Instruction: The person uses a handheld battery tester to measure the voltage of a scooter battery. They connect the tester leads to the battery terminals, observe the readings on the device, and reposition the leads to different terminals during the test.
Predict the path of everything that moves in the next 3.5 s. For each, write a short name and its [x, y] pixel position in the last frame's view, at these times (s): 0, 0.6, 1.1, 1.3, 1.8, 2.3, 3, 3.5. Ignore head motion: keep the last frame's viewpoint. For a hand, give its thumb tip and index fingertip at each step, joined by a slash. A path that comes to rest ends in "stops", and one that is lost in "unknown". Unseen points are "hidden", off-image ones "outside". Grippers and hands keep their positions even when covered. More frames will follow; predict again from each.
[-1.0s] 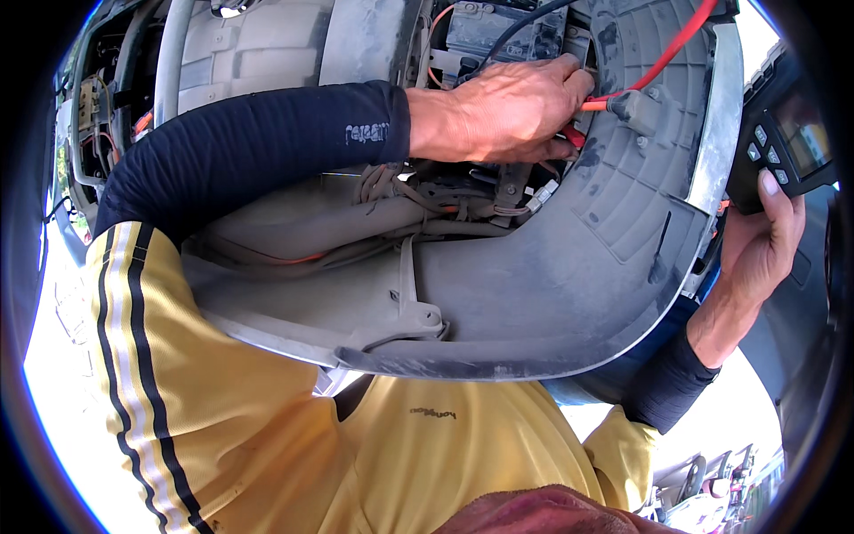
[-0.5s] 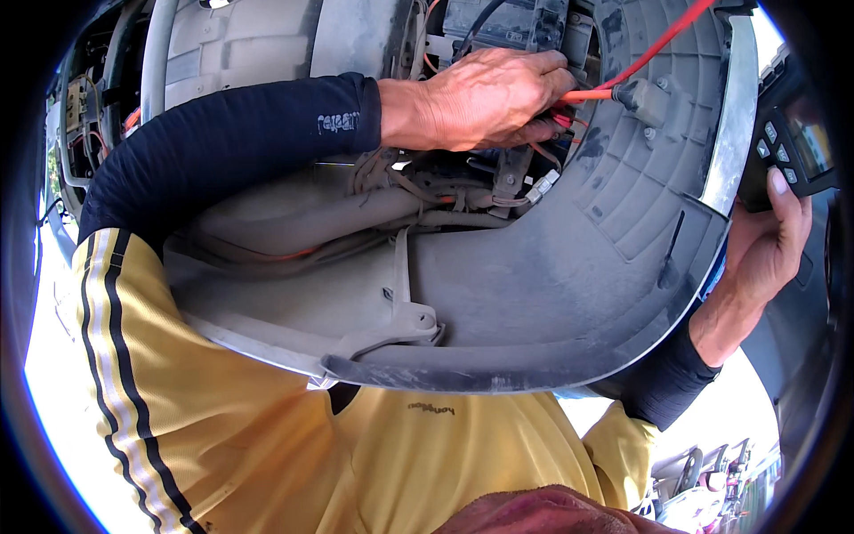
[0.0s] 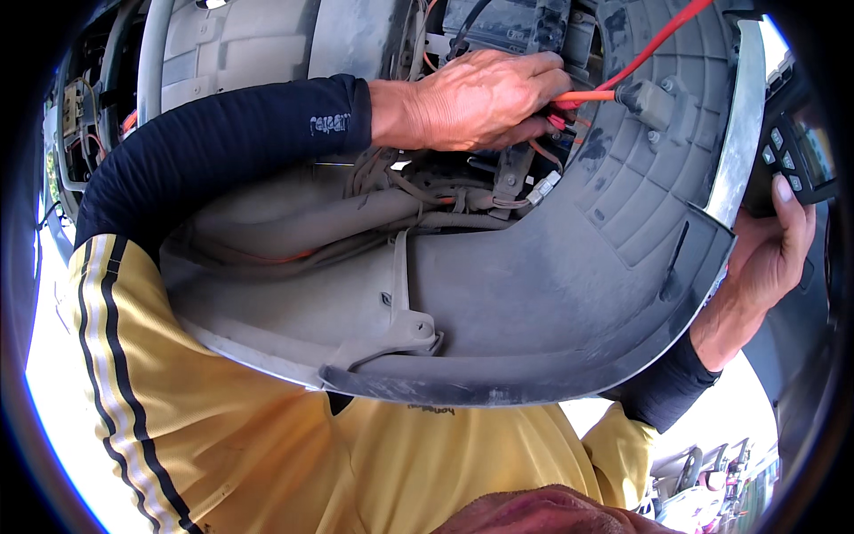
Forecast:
black handheld battery tester: [797, 144] [795, 150] [798, 142] [798, 139] [797, 140] [798, 140] [800, 133] [794, 123]
red tester clamp with lead: [556, 116] [570, 118] [578, 121] [577, 123] [576, 123] [578, 125] [577, 119] [579, 112]
left hand: [543, 130]/[557, 93] [557, 136]/[567, 97] [561, 136]/[571, 99] [561, 137]/[573, 98] [563, 135]/[566, 98] [565, 128]/[588, 102] [548, 135]/[580, 85] [514, 145]/[549, 83]
right hand: [788, 184]/[785, 145] [781, 187]/[780, 150] [784, 182]/[783, 145] [781, 179]/[780, 141] [785, 178]/[780, 144] [786, 178]/[783, 142] [787, 168]/[782, 131] [771, 163]/[770, 117]

